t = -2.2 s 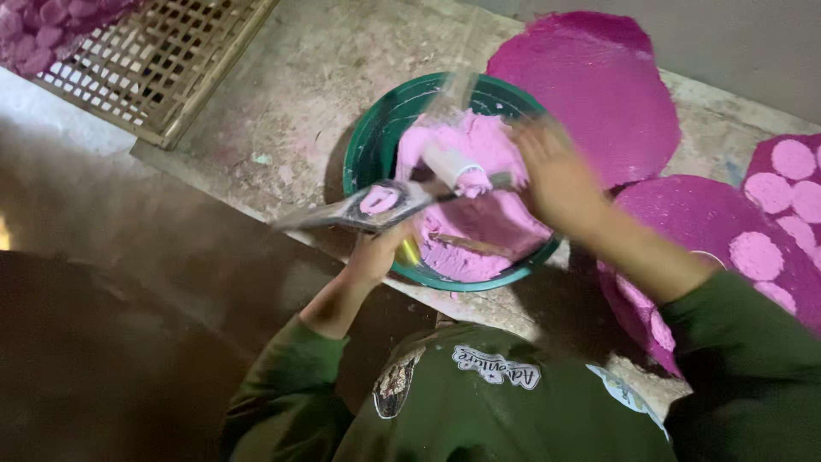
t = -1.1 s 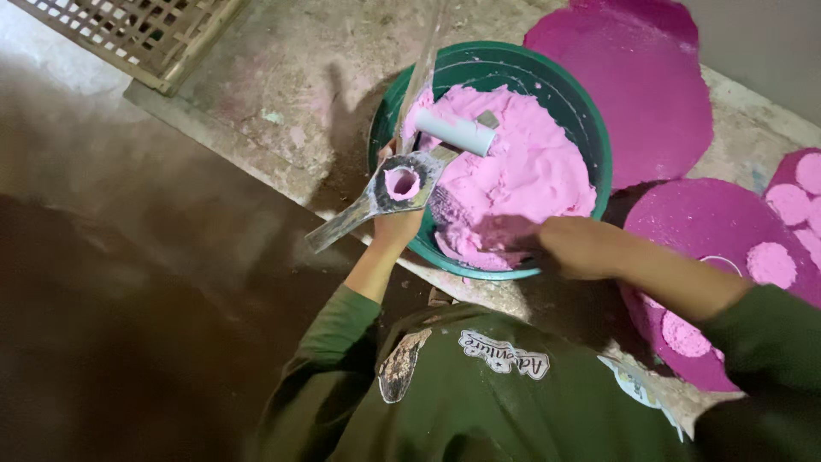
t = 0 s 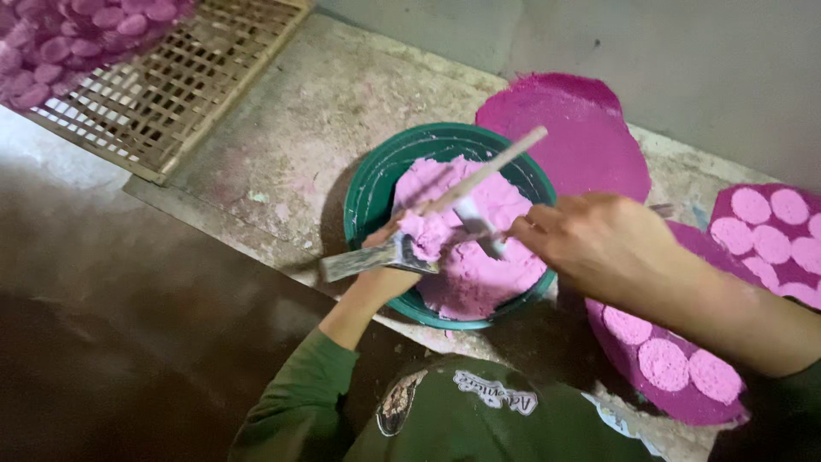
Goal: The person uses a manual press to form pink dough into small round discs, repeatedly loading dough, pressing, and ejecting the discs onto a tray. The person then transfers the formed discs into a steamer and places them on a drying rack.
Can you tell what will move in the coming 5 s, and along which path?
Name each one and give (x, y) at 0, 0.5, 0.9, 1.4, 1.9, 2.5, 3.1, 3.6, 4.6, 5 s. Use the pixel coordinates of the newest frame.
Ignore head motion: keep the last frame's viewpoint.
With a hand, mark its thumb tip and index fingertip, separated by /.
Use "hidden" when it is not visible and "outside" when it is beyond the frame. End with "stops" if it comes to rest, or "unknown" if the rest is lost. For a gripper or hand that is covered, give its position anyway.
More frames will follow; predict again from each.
wooden dough press with brass nozzle: (421, 236) (430, 244) (404, 227) (431, 242) (425, 239) (388, 199) (570, 300) outside outside outside
narrow metal spatula: (500, 234) (472, 241) (498, 223) (465, 257) (491, 254) (433, 241) (437, 280) (440, 310) stops
thin white ring mold: (686, 316) (686, 316) (686, 316) (686, 316) (686, 316) (686, 316) (686, 316) (686, 316) (692, 352) (679, 348)
left hand: (433, 244)/(429, 215) (442, 266)/(433, 213) (420, 238)/(401, 199) (438, 255)/(441, 204) (434, 259)/(443, 219) (406, 220)/(387, 183) (529, 357)/(551, 324) outside/(688, 442) (789, 407)/(791, 390) outside
right hand: (551, 241)/(525, 229) (525, 259)/(516, 248) (561, 242)/(537, 226) (484, 268)/(473, 258) (462, 263)/(452, 244) (458, 264)/(447, 243) (652, 282)/(621, 207) outside outside outside

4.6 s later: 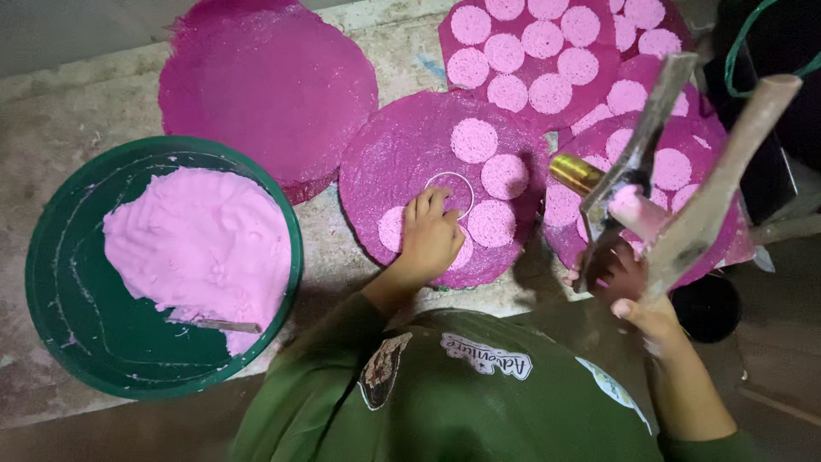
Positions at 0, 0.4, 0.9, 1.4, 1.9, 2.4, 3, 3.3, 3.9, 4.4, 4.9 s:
wooden dough press with brass nozzle: (641, 216) (476, 238) (432, 139) (429, 144) (415, 136) (427, 142) (479, 116) (547, 153) (583, 187) (578, 198) (535, 246)
thin white ring mold: (449, 196) (443, 199) (443, 199) (443, 199) (443, 199) (443, 199) (443, 199) (442, 197) (421, 175) (398, 198) (389, 245)
round magenta mesh tray with dough discs: (444, 187) (444, 187) (444, 187) (444, 187) (444, 187) (444, 187) (444, 187) (444, 187) (444, 187) (448, 198) (446, 204)
left hand: (457, 229)/(456, 213) (387, 153)/(434, 121) (338, 87)/(346, 81) (341, 93)/(356, 93) (334, 73)/(339, 79) (347, 82)/(356, 83) (422, 170)/(403, 129) (448, 212)/(424, 153) (437, 199)/(404, 143) (371, 233)/(345, 208) (386, 272)/(386, 267)
right hand: (616, 306)/(625, 239) (540, 247)/(503, 284) (474, 144)/(493, 198) (465, 149)/(491, 194) (438, 143)/(443, 160) (460, 148)/(481, 186) (519, 171)/(486, 160) (571, 209)/(535, 192) (604, 252)/(564, 223) (604, 268)/(564, 230) (564, 311)/(528, 265)

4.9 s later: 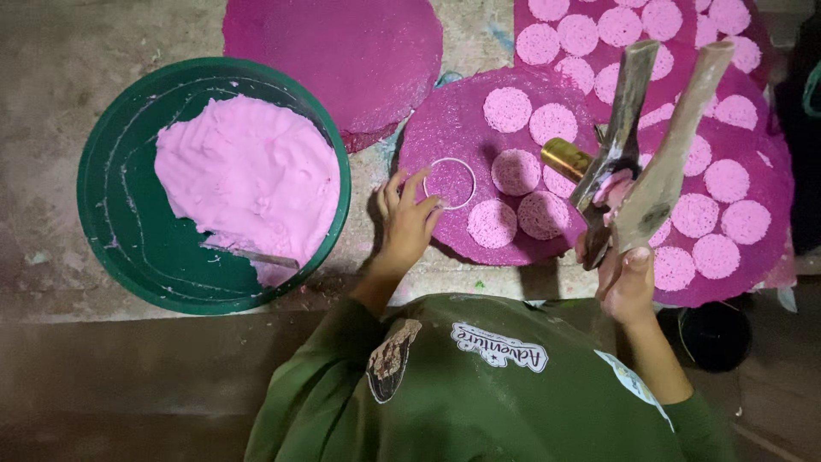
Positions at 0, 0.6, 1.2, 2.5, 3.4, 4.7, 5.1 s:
wooden dough press with brass nozzle: (620, 190) (467, 208) (444, 178) (443, 152) (706, 211) (170, 364) (48, 237)
narrow metal spatula: (259, 257) (259, 257) (259, 257) (259, 257) (259, 257) (259, 257) (244, 235)
thin white ring mold: (449, 184) (442, 189) (434, 194) (434, 194) (465, 149) (438, 133) (438, 133)
left hand: (442, 210)/(442, 206) (342, 126)/(392, 121) (345, 125)/(366, 141) (345, 89)/(365, 104) (469, 182)/(467, 100) outside/(123, 414) (86, 288)/(121, 267)
right hand: (645, 256)/(602, 215) (525, 214)/(519, 255) (471, 185)/(504, 213) (472, 158)/(486, 164) (724, 253)/(670, 244) (307, 382)/(343, 341) (92, 156)/(38, 137)

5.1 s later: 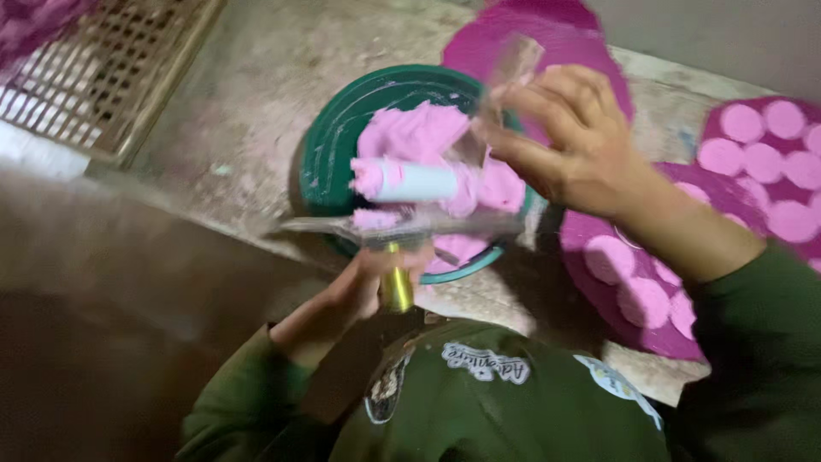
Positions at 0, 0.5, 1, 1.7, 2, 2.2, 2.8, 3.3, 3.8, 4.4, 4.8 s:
wooden dough press with brass nozzle: (417, 205) (315, 160) (322, 169) (384, 201) (404, 211) (358, 184) (362, 196) (353, 199) (366, 194) (333, 148) (296, 121)
narrow metal spatula: (399, 234) (386, 205) (411, 217) (484, 192) (443, 229) (462, 180) (449, 190) (430, 178) (428, 193) (416, 184) (415, 212)
left hand: (404, 255)/(427, 248) (335, 179)/(333, 173) (339, 179)/(312, 158) (404, 225)/(384, 171) (411, 223)/(413, 194) (382, 202)/(374, 187) (377, 205)/(380, 186) (373, 212)/(364, 167) (374, 208)/(376, 180) (364, 167)/(340, 128) (323, 143)/(312, 138)
right hand: (507, 161)/(501, 136) (390, 201)/(394, 196) (430, 222)/(433, 217) (495, 198)/(483, 186) (439, 235)/(430, 222) (510, 201)/(488, 187) (495, 200)/(480, 193) (473, 203)/(455, 186) (440, 208)/(417, 198) (422, 200)/(403, 174) (429, 229)/(407, 207)

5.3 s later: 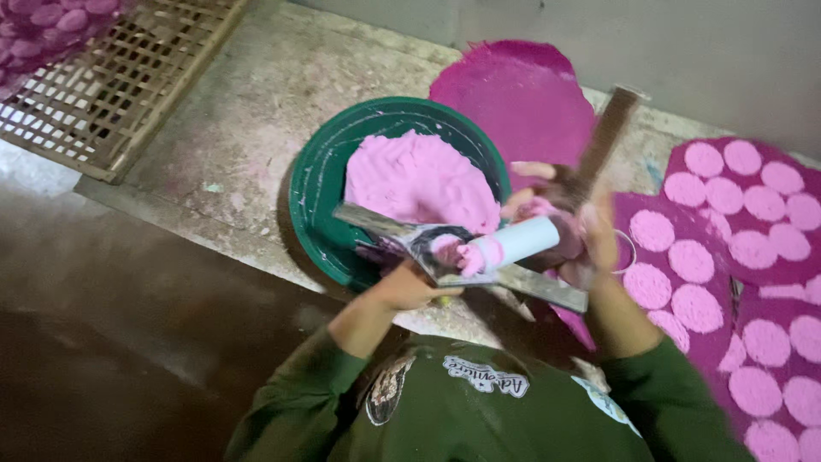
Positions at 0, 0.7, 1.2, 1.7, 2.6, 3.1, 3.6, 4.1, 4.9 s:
wooden dough press with brass nozzle: (494, 250) (664, 336) (819, 394) (751, 341) (677, 275) (655, 272) (649, 261) (657, 262) (791, 320)
narrow metal spatula: (392, 253) (381, 277) stops
round magenta mesh tray with dough discs: (641, 280) (641, 280) (634, 300) (623, 300) stops
left hand: (468, 290)/(477, 262) (608, 349)/(639, 304) (597, 244)/(602, 230) (574, 325)/(536, 289) (594, 195)/(611, 194) (577, 198)/(587, 203) (581, 175)/(589, 183) (586, 185)/(599, 191) (606, 328)/(620, 265)
right hand: (593, 209)/(539, 164) (742, 435)/(697, 340) outside/(783, 433) (771, 428)/(724, 379) (725, 307)/(707, 354) (700, 297)/(700, 353) (680, 290)/(667, 308) (698, 290)/(687, 316) outside/(748, 355)

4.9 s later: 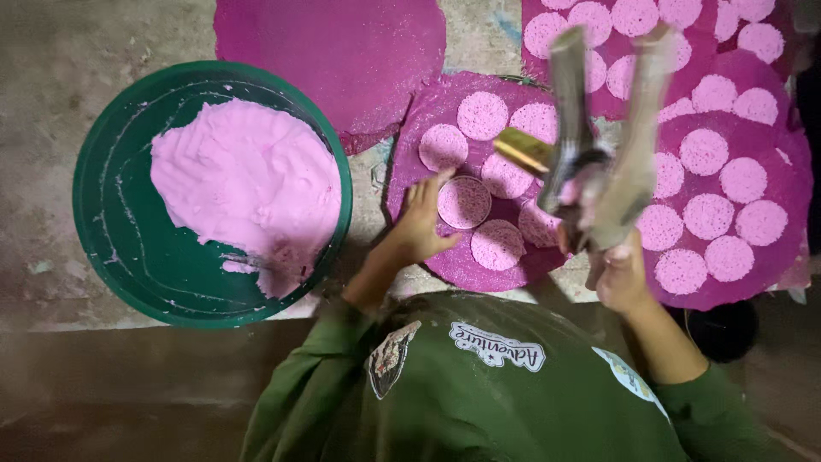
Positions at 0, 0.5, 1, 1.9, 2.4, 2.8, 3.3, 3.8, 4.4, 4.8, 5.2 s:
wooden dough press with brass nozzle: (593, 177) (680, 225) (662, 237) (636, 175) (479, 215) (469, 224) (459, 211) (463, 205) (506, 214) (622, 222) (692, 253)
thin white ring mold: (463, 201) (451, 205) (462, 224) (462, 224) (462, 224) (462, 224) (462, 224) (462, 224) (462, 224) (466, 227) (534, 262)
round magenta mesh tray with dough discs: (494, 181) (494, 181) (494, 181) (513, 171) stops
left hand: (460, 239)/(449, 169) (461, 238)/(435, 173) (392, 199)/(385, 182) (464, 222)/(433, 170) (352, 166)/(383, 179) (366, 180)/(385, 192) (347, 157)/(367, 176) (369, 154)/(382, 170) (448, 239)/(421, 187) (486, 257)/(448, 206) (548, 300)/(533, 240)
right hand: (624, 250)/(570, 224) (683, 295)/(643, 250) (662, 299)/(626, 258) (660, 246)/(620, 217) (525, 223)/(548, 256) (506, 237)/(531, 254) (490, 228)/(499, 227) (501, 219)/(516, 221) (556, 254)/(539, 239) (658, 288)/(612, 262) (721, 311)/(667, 281)

